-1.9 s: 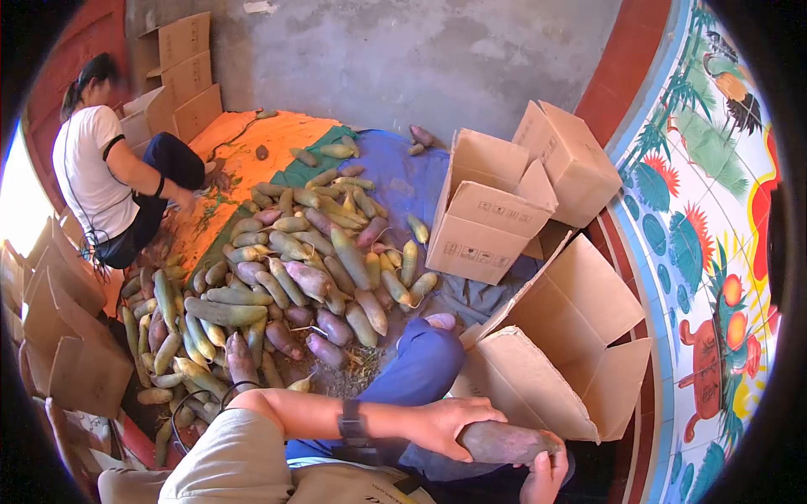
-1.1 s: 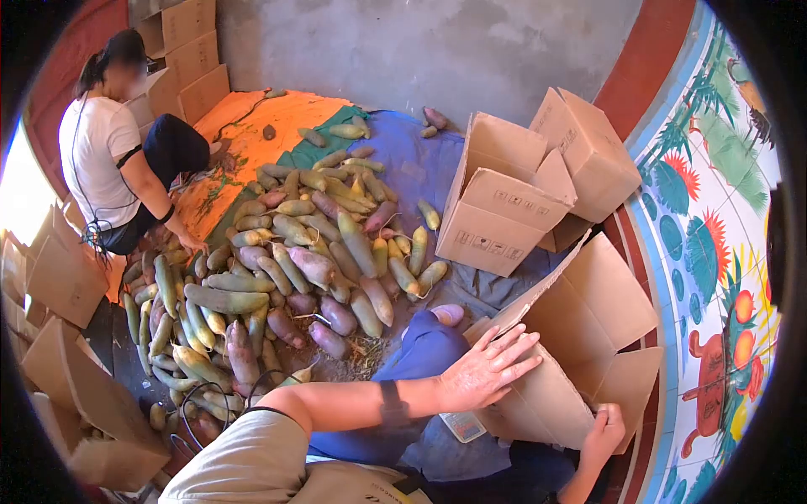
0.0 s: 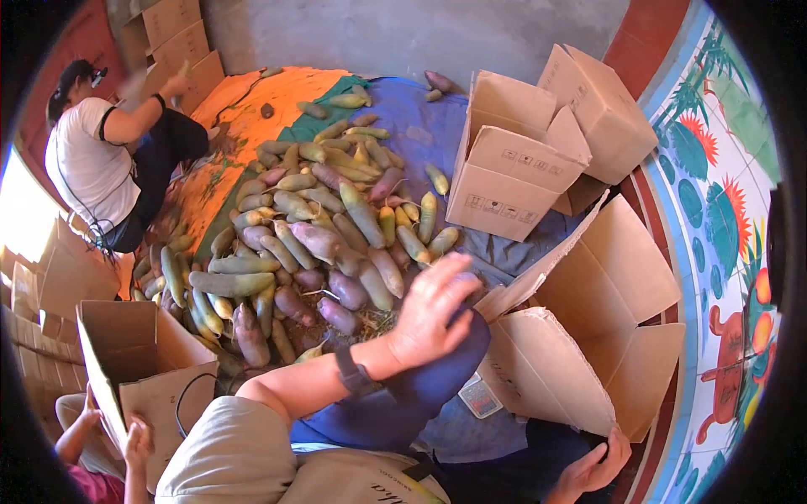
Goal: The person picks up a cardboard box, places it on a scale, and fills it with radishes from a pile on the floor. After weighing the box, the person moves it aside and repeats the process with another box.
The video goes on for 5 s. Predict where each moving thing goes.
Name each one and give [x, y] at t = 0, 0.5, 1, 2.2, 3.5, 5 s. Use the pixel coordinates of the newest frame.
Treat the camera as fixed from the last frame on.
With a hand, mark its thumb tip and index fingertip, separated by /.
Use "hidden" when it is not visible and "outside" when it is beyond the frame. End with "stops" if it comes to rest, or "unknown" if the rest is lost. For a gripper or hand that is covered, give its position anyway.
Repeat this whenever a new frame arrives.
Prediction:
pinkish-brown radish: [386, 271] [386, 271] [386, 266] [397, 255] hidden hidden
left hand: [463, 311]/[474, 281] [399, 290]/[398, 273] [395, 298]/[402, 286] [393, 256]/[379, 234] [477, 273]/[484, 257] [332, 347]/[331, 331]
right hand: [607, 445]/[614, 433] [563, 449]/[566, 445] [572, 441]/[576, 440] [572, 442]/[575, 437] [579, 451]/[582, 445] [568, 437]/[572, 435]

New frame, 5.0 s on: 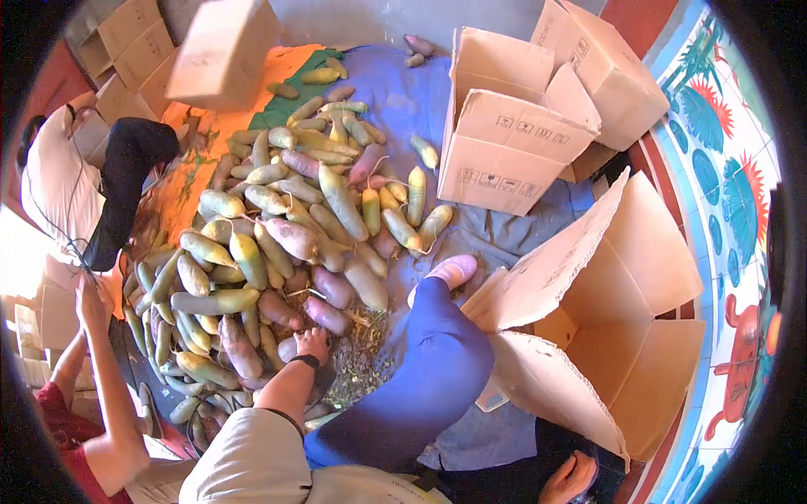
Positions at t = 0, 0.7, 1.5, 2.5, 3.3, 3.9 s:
open cardboard box: [586, 321] [586, 321] [586, 321] [605, 320] [597, 316] [593, 317]
plump purple radish: [290, 349] [290, 346] [293, 347] [628, 346] hidden hidden
left hand: [324, 349]/[322, 331] [315, 354]/[315, 349] [291, 353]/[292, 354] [600, 379]/[636, 332] [372, 279]/[381, 273] [352, 303]/[354, 299]
right hand: [576, 455]/[580, 451] [575, 459]/[578, 456] [575, 462]/[579, 457] [611, 438]/[626, 435] [616, 429]/[631, 428] [624, 427]/[640, 421]

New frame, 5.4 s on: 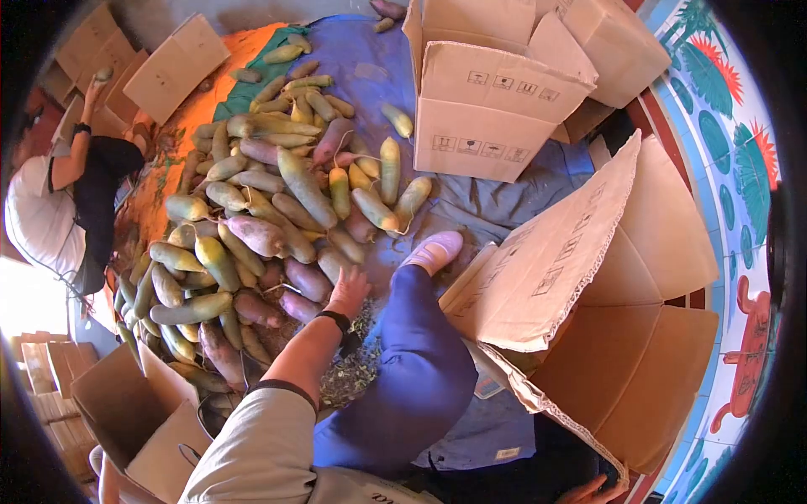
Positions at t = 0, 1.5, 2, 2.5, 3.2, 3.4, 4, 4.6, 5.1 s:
open cardboard box: [586, 309] [615, 320] [613, 328] [614, 327] [610, 332] [602, 317] [603, 314] [595, 305] [605, 329]
pale green radish: [335, 266] [343, 263] [591, 263] [578, 295] hidden hidden hidden hidden hidden
left hand: [359, 298]/[367, 285] [336, 284]/[321, 262] [561, 472]/[591, 319] [605, 340]/[609, 295] [556, 379]/[618, 371] [514, 340]/[511, 272] [504, 346]/[512, 288] [502, 330]/[494, 245] [431, 326]/[450, 274]
right hand: [608, 474]/[620, 468] [604, 481]/[624, 474] [608, 441]/[639, 442] [612, 434]/[639, 436] [613, 435]/[639, 437] [613, 433]/[640, 435] [615, 432]/[642, 433] [612, 425]/[640, 430] [610, 441]/[636, 442]

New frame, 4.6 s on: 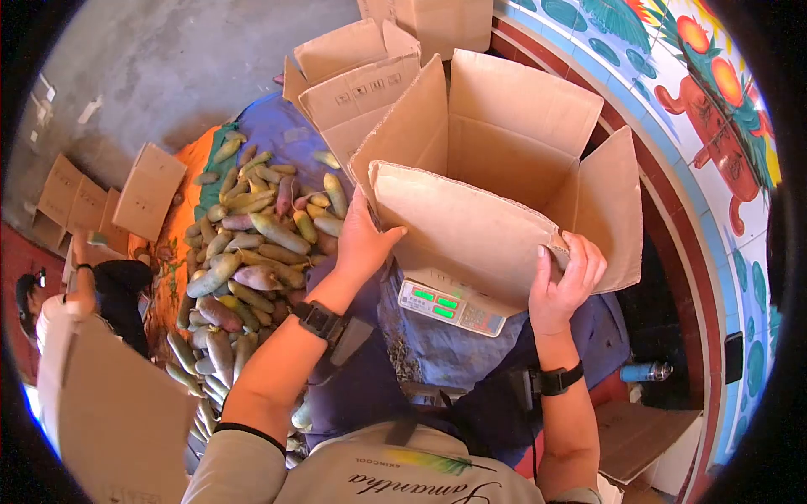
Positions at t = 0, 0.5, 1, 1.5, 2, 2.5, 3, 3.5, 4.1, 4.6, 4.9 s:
open cardboard box: [494, 186] [494, 190] [490, 190] [489, 199] [487, 202] [484, 192] [503, 184] stops
large purple radish with sprouts: hidden hidden hidden [342, 369] [345, 357] [331, 346] [263, 264] [425, 307] [539, 195] [516, 204] [502, 209]
left hand: [402, 228]/[363, 178] [338, 234]/[321, 194] [298, 297]/[288, 277] [319, 357]/[312, 358] [357, 364]/[332, 349] [338, 340]/[312, 329] [225, 268]/[233, 249] [396, 326]/[385, 244] [435, 268]/[418, 211] [432, 266]/[419, 213] [416, 260]/[415, 214]
right hand: [545, 249]/[569, 232] [554, 263]/[573, 244] [568, 273]/[582, 255] [582, 278]/[611, 259] [590, 274]/[622, 262] [585, 274]/[617, 258] [545, 323]/[580, 289] [454, 377]/[495, 307] [578, 238]/[591, 192] [560, 211]/[561, 198] [564, 224]/[561, 213]

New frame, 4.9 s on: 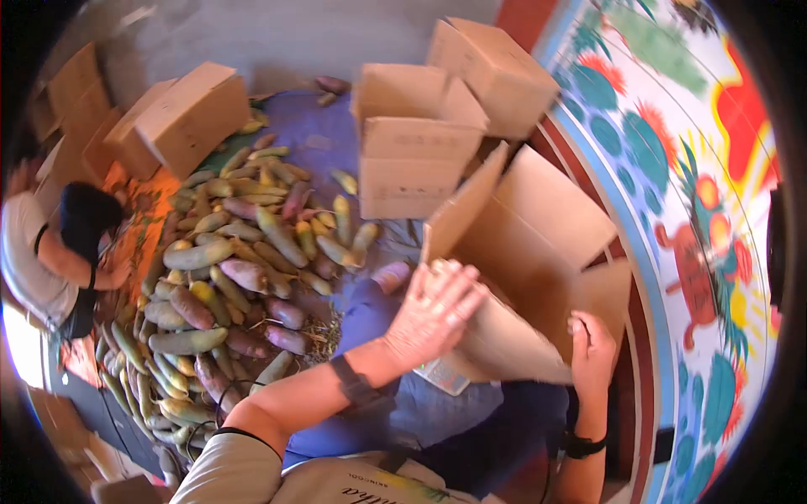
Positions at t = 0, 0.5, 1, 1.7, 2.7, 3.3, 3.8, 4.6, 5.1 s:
large purple radish with sprouts: [515, 288] [492, 284] stops
long green radish: [188, 340] [188, 340] [188, 340] [188, 340] [188, 340] [188, 340] [188, 340] [198, 345] [253, 344]
left hand: [459, 323]/[481, 289] [447, 318]/[475, 286] [451, 305]/[426, 245] [459, 301]/[434, 245] [440, 296]/[420, 246] [274, 343]/[262, 325] [227, 347]/[224, 332] [226, 347]/[226, 339] [231, 337]/[226, 328]
right hand: [580, 325]/[579, 317] [579, 394]/[602, 379] [566, 390]/[595, 379] [544, 360]/[558, 344] [570, 384]/[582, 367] [585, 390]/[593, 378] [582, 386]/[591, 375] stops

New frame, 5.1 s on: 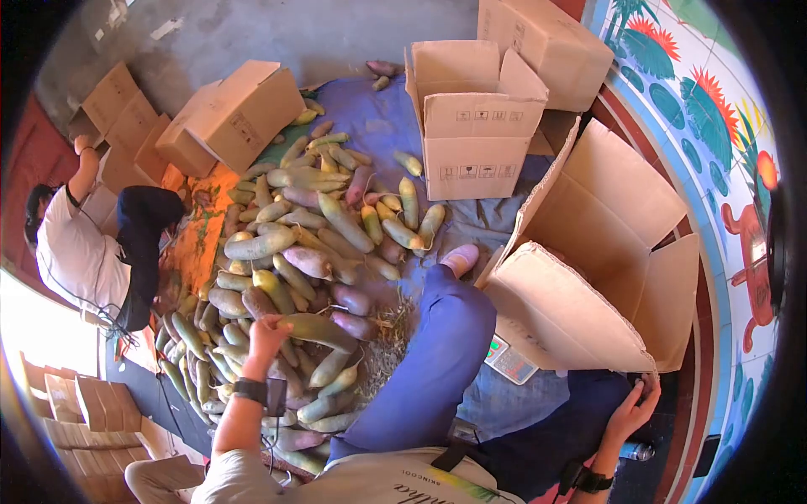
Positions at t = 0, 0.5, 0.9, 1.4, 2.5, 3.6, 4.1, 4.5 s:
long green radish: [315, 331] [349, 345] [355, 337] [516, 154] [584, 266] [585, 259] stops
left hand: [292, 325]/[287, 316] [340, 357]/[327, 339] [341, 357]/[324, 335] [461, 230]/[419, 166] [597, 244]/[602, 222] [497, 280]/[496, 243] [498, 284]/[494, 246] [415, 256]/[404, 237]

